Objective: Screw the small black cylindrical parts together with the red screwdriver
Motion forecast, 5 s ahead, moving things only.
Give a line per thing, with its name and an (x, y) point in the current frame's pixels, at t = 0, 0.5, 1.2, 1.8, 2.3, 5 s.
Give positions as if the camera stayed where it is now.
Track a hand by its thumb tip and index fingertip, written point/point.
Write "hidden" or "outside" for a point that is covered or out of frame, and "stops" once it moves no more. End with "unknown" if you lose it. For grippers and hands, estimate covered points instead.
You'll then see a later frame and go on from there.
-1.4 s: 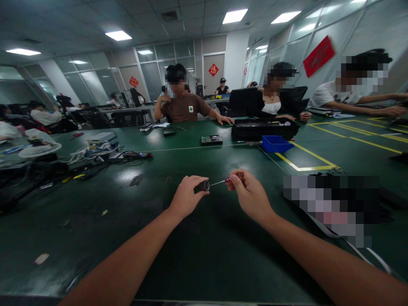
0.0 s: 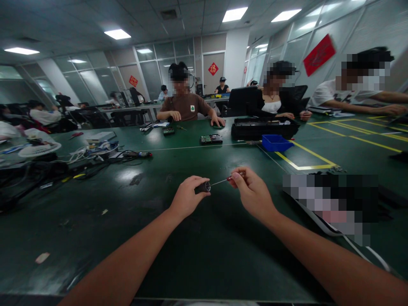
red-handled screwdriver: (229, 178) (226, 181) (231, 179) (238, 175) (237, 175) (230, 181)
small round black insert: (208, 187) (208, 187) (220, 194) (220, 194) hidden hidden
left hand: (208, 193)/(210, 180) (208, 194)/(211, 180) (209, 192)/(211, 177) (217, 188)/(216, 189) (217, 190)/(216, 188) unknown
right hand: (233, 173)/(230, 175) (229, 174)/(226, 178) (235, 173)/(232, 176) (243, 169)/(241, 169) (242, 170)/(239, 170) (232, 173)/(230, 175)

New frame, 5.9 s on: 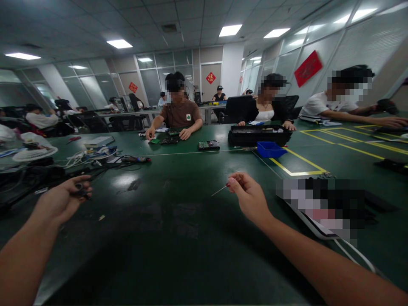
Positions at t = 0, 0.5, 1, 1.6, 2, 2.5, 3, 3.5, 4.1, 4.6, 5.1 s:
small black cylindrical housing: (80, 190) (200, 187) (198, 192) (201, 192) (202, 191) (204, 194) (201, 191) (203, 192) (203, 193) (204, 195) (200, 192)
small round black insert: hidden hidden (199, 192) (204, 191) (205, 190) (207, 193) (204, 189) (206, 190) (206, 192) (208, 194) (212, 200)
left hand: (85, 192)/(90, 180) (199, 189)/(206, 180) (198, 198)/(204, 186) (206, 197)/(209, 186) (207, 197)/(209, 185) (209, 199)/(210, 188) (208, 198)/(209, 186) (209, 198)/(210, 186) (209, 199)/(210, 187) (209, 201)/(211, 189) (206, 198)/(206, 187)

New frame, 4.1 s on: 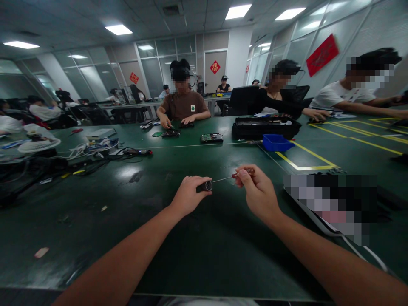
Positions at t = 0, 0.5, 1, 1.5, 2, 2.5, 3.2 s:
small black cylindrical housing: (205, 186) (206, 188) (202, 185) (204, 185) (208, 193) stops
small round black insert: (208, 185) (210, 187) (214, 193) (214, 193) hidden hidden hidden
left hand: (211, 193)/(212, 181) (211, 194)/(213, 182) (208, 191)/(208, 180) (213, 190)/(208, 183) (217, 197)/(217, 190) (215, 195)/(215, 192) (214, 199)/(214, 195)

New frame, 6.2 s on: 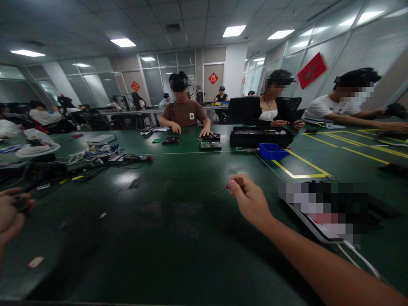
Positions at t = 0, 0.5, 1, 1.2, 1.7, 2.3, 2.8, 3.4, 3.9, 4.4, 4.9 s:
right hand: (230, 181)/(227, 185) (225, 185)/(229, 192) (237, 176)/(232, 181) (237, 177)/(233, 181) (238, 179)/(234, 181) (236, 182)/(232, 184) (231, 187)/(228, 187) (234, 176)/(232, 182) (233, 179)/(231, 181) (228, 189)/(225, 187) (232, 186)/(224, 184)

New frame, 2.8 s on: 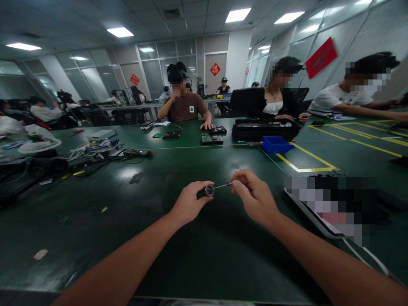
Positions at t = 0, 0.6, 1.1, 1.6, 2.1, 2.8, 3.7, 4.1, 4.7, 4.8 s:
right hand: (233, 181)/(230, 181) (236, 170)/(233, 176) (235, 173)/(233, 175) (230, 183)/(227, 181) (233, 180)/(225, 178) (238, 169)/(234, 175) (229, 181)/(231, 182) (227, 185)/(227, 184) (234, 173)/(232, 175) (237, 169)/(233, 177)

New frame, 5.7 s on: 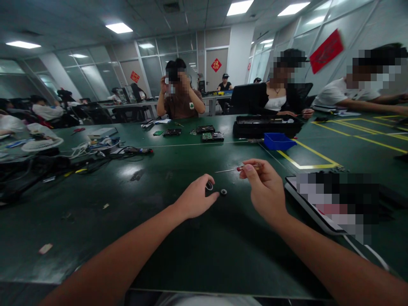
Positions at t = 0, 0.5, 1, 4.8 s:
red-handled screwdriver: (238, 169) (238, 168) (236, 171) (229, 178)
small black cylindrical housing: (208, 186) (219, 189) (173, 169) hidden
left hand: (217, 192)/(215, 185) (225, 195)/(224, 191) (177, 163)/(181, 166) (78, 179)/(81, 167)
right hand: (245, 165)/(243, 164) (246, 165)/(243, 164) (244, 167)/(240, 166) (233, 171)/(230, 173)

